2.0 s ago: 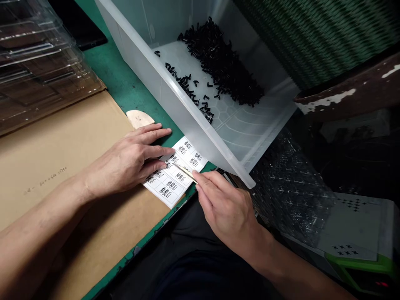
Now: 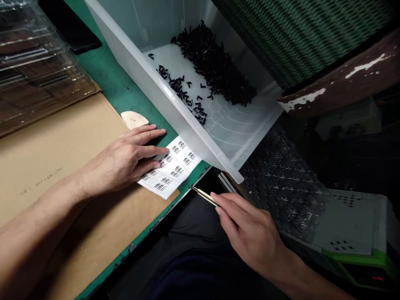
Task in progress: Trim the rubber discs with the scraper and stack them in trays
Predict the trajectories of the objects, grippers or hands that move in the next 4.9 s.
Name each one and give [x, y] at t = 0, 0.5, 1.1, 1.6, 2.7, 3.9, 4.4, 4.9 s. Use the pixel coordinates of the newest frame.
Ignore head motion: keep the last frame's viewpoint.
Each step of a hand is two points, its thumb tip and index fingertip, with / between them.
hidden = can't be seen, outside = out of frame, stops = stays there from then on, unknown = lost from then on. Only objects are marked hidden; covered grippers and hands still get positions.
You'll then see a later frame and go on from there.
white printed label sheet: [171, 167] [171, 170] [158, 184] [164, 189] [176, 167] stops
thin brass-colored scraper knife: [206, 196] [206, 185] [187, 181] [187, 183] [189, 173] stops
left hand: [162, 164]/[171, 151] [159, 170]/[167, 159] [151, 181]/[164, 168] [146, 194]/[166, 179] [162, 184]/[178, 176] [165, 187]/[180, 175] stops
right hand: [222, 208]/[211, 193] [215, 191]/[205, 179] [202, 189]/[189, 178] [201, 189]/[188, 180] [202, 182]/[193, 172] [201, 179]/[191, 170] stops

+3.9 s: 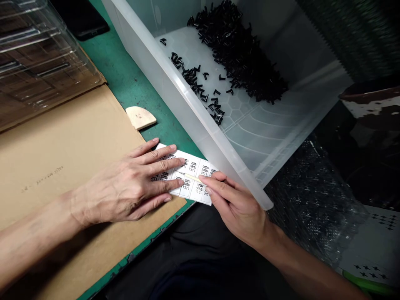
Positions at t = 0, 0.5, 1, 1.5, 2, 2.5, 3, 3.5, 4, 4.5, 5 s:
thin brass-colored scraper knife: [195, 178] [195, 178] [195, 179] [198, 179] [205, 180] [210, 182] [214, 184] [219, 185] [225, 187] [233, 190] [234, 189]
left hand: [169, 197]/[187, 184] [167, 197]/[188, 184] [168, 196]/[188, 183] [168, 197]/[188, 183] [168, 196]/[190, 183] [169, 196]/[189, 183] [171, 197]/[192, 183] [171, 197]/[191, 183] [167, 194]/[194, 182] stops
right hand: [211, 189]/[200, 178] [212, 189]/[199, 177] [212, 189]/[199, 176] [215, 190]/[203, 176] [220, 190]/[210, 179] [225, 189]/[216, 180] [233, 192]/[222, 189] [239, 194]/[227, 190] [243, 197]/[231, 186] [253, 197]/[238, 190] [256, 198]/[240, 190]

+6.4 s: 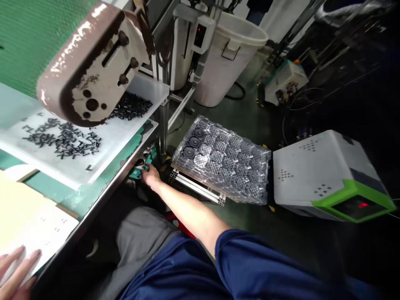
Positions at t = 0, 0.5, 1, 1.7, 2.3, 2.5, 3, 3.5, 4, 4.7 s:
white printed label sheet: [62, 225] [62, 242] outside outside outside outside outside outside outside outside
torn piece of label sheet: hidden hidden hidden hidden hidden hidden hidden hidden [83, 252] [40, 289]
right hand: [137, 168]/[139, 167] [73, 258]/[77, 248] outside/[46, 280] outside/[61, 263] outside/[61, 249] outside/[61, 247] outside/[60, 248] outside/[59, 244] [54, 269]/[79, 211] outside/[17, 272]

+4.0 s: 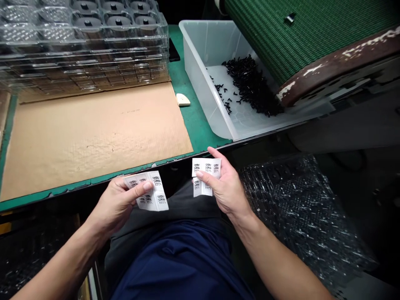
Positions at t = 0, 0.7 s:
white printed label sheet: [149, 191] [161, 189]
torn piece of label sheet: [206, 176] [182, 174]
left hand: [154, 181]/[154, 180] [156, 170]/[167, 166]
right hand: [199, 171]/[209, 148] [168, 182]/[172, 153]

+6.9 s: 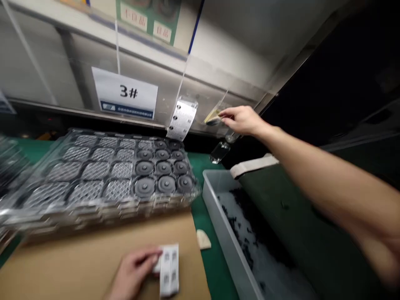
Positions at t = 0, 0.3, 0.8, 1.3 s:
white printed label sheet: [168, 269] [165, 288] outside outside
left hand: [164, 253]/[161, 255] [148, 283]/[137, 245] unknown
right hand: [224, 119]/[217, 117] [201, 241]/[188, 221] outside outside

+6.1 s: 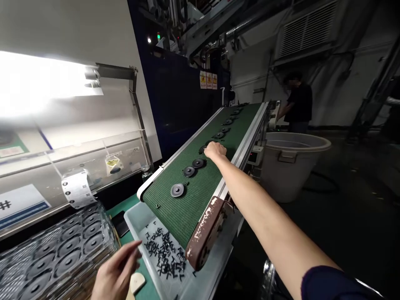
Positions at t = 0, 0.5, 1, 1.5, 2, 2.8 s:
pair of black rubber discs: [183, 181] [182, 180] [155, 233] outside outside outside
pair of black rubber discs: [201, 157] [200, 160] [198, 162] [142, 192] outside outside
right hand: [205, 151]/[210, 150] [193, 153]/[198, 150] [193, 152]/[197, 151] [131, 198]/[132, 197] outside outside

